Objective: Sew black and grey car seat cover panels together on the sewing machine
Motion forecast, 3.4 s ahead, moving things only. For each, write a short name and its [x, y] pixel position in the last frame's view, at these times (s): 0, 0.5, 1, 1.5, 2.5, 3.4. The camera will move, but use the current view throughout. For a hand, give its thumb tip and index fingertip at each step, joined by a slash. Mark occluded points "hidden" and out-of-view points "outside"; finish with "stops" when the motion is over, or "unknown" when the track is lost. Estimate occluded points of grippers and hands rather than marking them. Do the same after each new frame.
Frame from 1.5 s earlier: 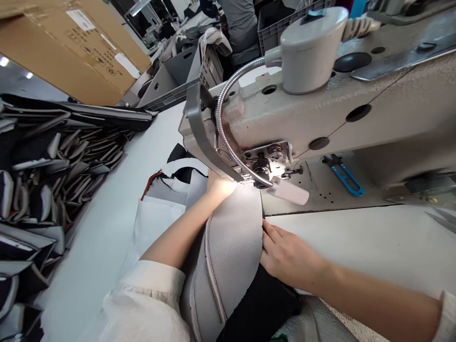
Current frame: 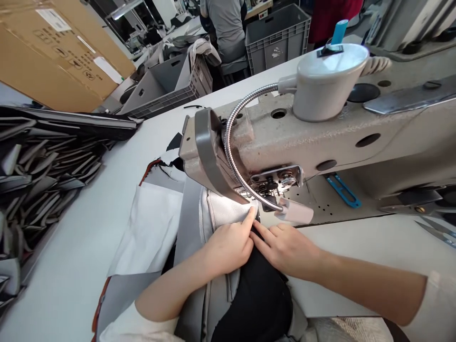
black and grey car seat cover: [203, 256] [211, 275] [201, 263] [205, 267] [202, 273] [202, 271]
left hand: [247, 235]/[254, 211] [244, 258]/[251, 226] [244, 233]/[256, 210] [233, 240]/[251, 217] [255, 224]/[263, 222] [232, 255]/[243, 216]
right hand: [267, 246]/[253, 233] [271, 256]/[258, 247] [273, 234]/[256, 228] [283, 257]/[257, 251] [280, 232]/[274, 236] [279, 257]/[273, 249]

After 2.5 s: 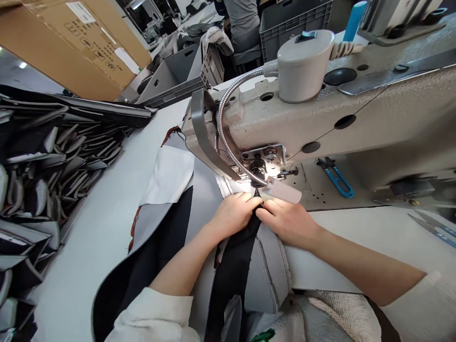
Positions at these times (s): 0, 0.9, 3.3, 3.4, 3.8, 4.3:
black and grey car seat cover: [199, 242] [199, 241] hidden [216, 227] [191, 250] [190, 249]
left hand: [250, 208]/[258, 206] [228, 232]/[240, 200] unknown
right hand: [271, 215]/[266, 219] [268, 237]/[264, 230] unknown

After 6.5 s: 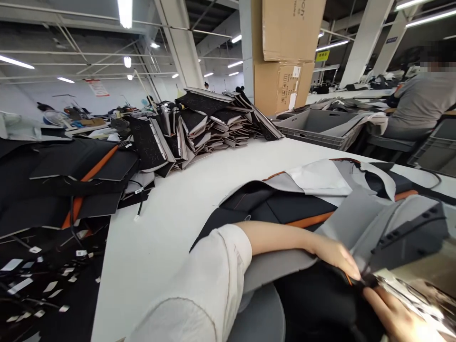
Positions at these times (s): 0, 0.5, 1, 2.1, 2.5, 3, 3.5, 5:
black and grey car seat cover: [321, 233] [288, 246] [299, 259] [310, 266] [310, 268] [299, 256] [305, 247] [302, 253]
left hand: [358, 282]/[355, 282] [345, 284]/[356, 294] [373, 295]/[355, 295] [383, 291]/[372, 290] [380, 287]/[372, 285] [366, 293]/[363, 293] [360, 293]/[362, 290] [365, 310]/[370, 318]

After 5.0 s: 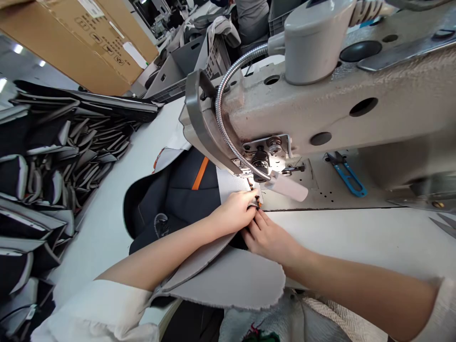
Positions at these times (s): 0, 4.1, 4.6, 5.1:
black and grey car seat cover: [192, 214] [176, 219] [183, 209] [185, 215]
left hand: [251, 205]/[259, 205] outside/[196, 341] [232, 208]/[239, 208] [235, 220]/[251, 215]
right hand: [249, 233]/[242, 222] [232, 271]/[217, 264] [238, 273]/[233, 276] [239, 264]/[243, 259]

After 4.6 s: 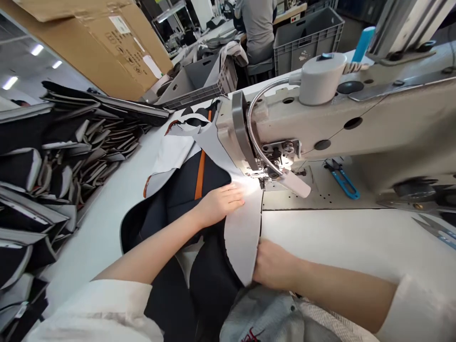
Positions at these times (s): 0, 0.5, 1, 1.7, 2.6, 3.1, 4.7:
black and grey car seat cover: [196, 204] [199, 209] [199, 211] [201, 207] [199, 201] [200, 186] [196, 172]
left hand: [241, 205]/[246, 206] [243, 217]/[257, 212] [250, 217]/[261, 210] [249, 228]/[264, 220] [252, 215]/[265, 205] [254, 204]/[263, 202] [256, 176]/[256, 180]
right hand: [244, 267]/[239, 271] [247, 255]/[250, 253] [262, 248]/[248, 244] [257, 254]/[244, 243] [255, 251]/[245, 234] [256, 242]/[248, 228] [267, 209]/[263, 200]

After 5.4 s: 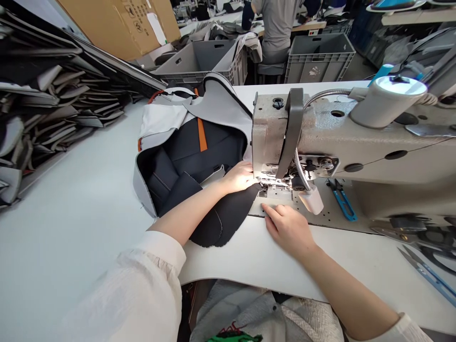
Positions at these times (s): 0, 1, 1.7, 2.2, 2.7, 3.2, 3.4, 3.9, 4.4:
black and grey car seat cover: [196, 163] [198, 165] [150, 236] [175, 227] [192, 226] [190, 224] [192, 217] [197, 218] [195, 213]
left hand: [258, 178]/[255, 183] [248, 160]/[238, 152] [180, 182]/[172, 199] [217, 215]/[227, 224] [246, 265]/[223, 277] [238, 210]/[251, 199] [245, 202]/[256, 193] [254, 199]/[262, 195] [258, 197]/[263, 194]
right hand: [270, 216]/[264, 206] [271, 217]/[265, 210] [261, 217]/[254, 212] [249, 226]/[237, 210] [255, 220]/[248, 213] [257, 221]/[248, 217] [261, 215]/[252, 211] [271, 211]/[260, 204] [272, 211]/[262, 203]

